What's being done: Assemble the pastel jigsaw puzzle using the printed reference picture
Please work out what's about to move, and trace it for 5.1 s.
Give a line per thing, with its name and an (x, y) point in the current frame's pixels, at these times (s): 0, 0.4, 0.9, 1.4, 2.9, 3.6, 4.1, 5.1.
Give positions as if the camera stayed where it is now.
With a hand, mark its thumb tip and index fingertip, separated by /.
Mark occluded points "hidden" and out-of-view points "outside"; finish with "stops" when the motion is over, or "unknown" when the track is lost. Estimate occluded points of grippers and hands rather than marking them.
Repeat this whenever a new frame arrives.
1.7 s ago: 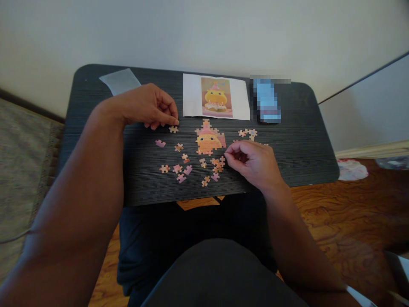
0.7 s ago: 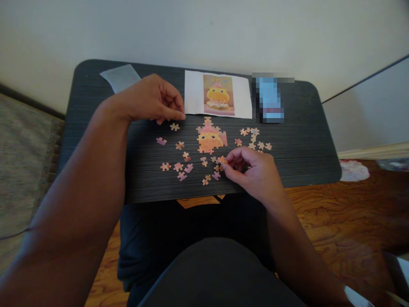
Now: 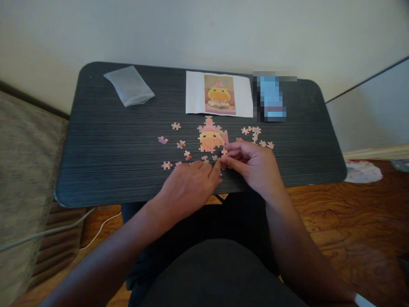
orange-pink jigsaw piece: (224, 153) (225, 154) (219, 157) (213, 157) (213, 156) (214, 154) (216, 156) (225, 159)
left hand: (217, 178)/(218, 164) (216, 182)/(218, 169) (210, 163)/(210, 165) (212, 161)/(208, 164) (207, 156)/(206, 162) (209, 158)/(208, 160) (211, 159)/(210, 160) (197, 164)/(199, 161)
right hand: (220, 159)/(222, 150) (215, 159)/(226, 153) (208, 161)/(223, 159) (213, 159)/(218, 160) (218, 157)/(217, 158) (219, 160)/(219, 156) (218, 160)/(220, 158) (255, 163)/(258, 166)

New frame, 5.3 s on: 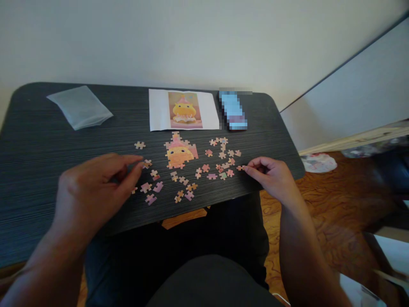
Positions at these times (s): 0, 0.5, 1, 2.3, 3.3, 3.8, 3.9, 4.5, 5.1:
left hand: (142, 167)/(145, 162) (141, 128)/(127, 132) (139, 133)/(129, 136) (134, 139)/(132, 136) (136, 137)/(133, 136) (136, 138)/(134, 138) (136, 138)/(134, 137) (137, 137)/(137, 138) (138, 143)/(141, 138)
right hand: (242, 168)/(246, 171) (245, 158)/(245, 153) (238, 157)/(238, 152) (240, 153)/(240, 152) (251, 112)/(245, 102) (247, 114)/(244, 108) (248, 113)/(245, 107) unknown

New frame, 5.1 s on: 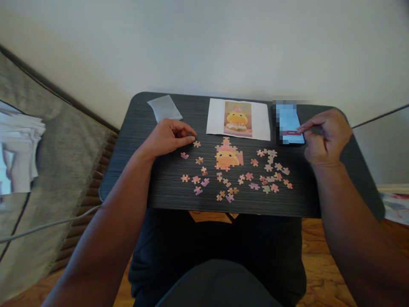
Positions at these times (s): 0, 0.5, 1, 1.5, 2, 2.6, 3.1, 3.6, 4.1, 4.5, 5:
left hand: (195, 141)/(197, 137) (193, 150)/(196, 146) (192, 141)/(193, 138) (192, 139)/(194, 137) (193, 140)/(194, 137) (194, 140)/(194, 136) (195, 143)/(195, 139) (193, 152)/(194, 144) (192, 151)/(192, 144) (193, 148)/(194, 140) (193, 147)/(193, 142)
right hand: (306, 137)/(304, 133) (301, 138)/(298, 135) (257, 148)/(249, 142) (206, 160)/(202, 160) (204, 159)/(203, 161) (204, 161)/(203, 165) (215, 149)/(213, 151) (265, 146)/(263, 147) (263, 146)/(260, 148) (276, 135)/(269, 138) (283, 130)/(275, 133)

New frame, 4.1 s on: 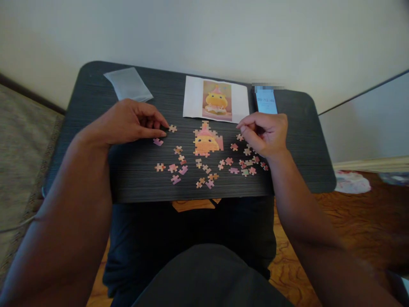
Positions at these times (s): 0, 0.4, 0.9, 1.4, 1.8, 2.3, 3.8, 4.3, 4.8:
right hand: (242, 129)/(240, 132) (254, 117)/(248, 121) (261, 112)/(254, 116) (249, 126)/(246, 129) (242, 134)/(243, 137) (237, 141)/(241, 140) (242, 142)/(243, 135) (239, 143)/(237, 139) (239, 144)/(239, 139)

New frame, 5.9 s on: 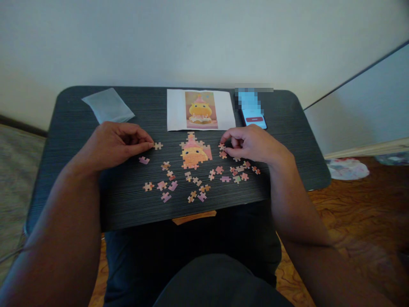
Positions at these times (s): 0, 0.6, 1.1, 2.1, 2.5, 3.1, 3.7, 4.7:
pale peach jigsaw piece: (222, 147) (222, 147) (208, 159) (197, 168) (198, 167) (197, 167) (197, 166) (200, 165)
left hand: (152, 147)/(152, 145) (154, 146)/(153, 146) (156, 147)/(154, 145) (155, 147)/(156, 145) (171, 150)/(173, 149) (189, 169)/(195, 169) (189, 167)/(194, 172) (190, 168)/(197, 170)
right hand: (225, 151)/(222, 146) (225, 151)/(225, 146) (215, 157)/(214, 156) (208, 167)/(206, 164) (207, 166)/(205, 165) (208, 166)/(204, 166) (207, 167)/(201, 168) (209, 167)/(205, 163)

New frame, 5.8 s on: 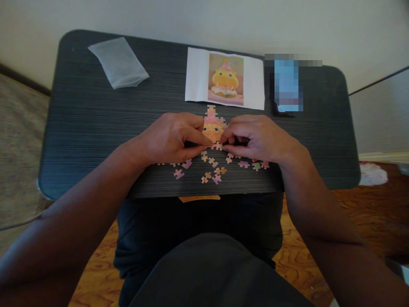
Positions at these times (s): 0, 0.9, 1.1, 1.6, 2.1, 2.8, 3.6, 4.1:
pale peach jigsaw piece: (218, 146) (257, 127) (257, 125) (248, 125) stops
left hand: (205, 146)/(211, 150) (200, 135)/(201, 140) (190, 129)/(192, 132) (181, 128)/(182, 129) (173, 123)/(177, 122) (172, 121)/(174, 117) (170, 120)/(172, 116) (168, 122)/(172, 117)
right hand: (225, 149)/(224, 147) (254, 132)/(261, 130) (255, 130)/(260, 128) (252, 125)/(253, 122) (271, 143)/(270, 146) (291, 141)/(281, 151) (278, 159)/(274, 157) (277, 159)/(269, 151)

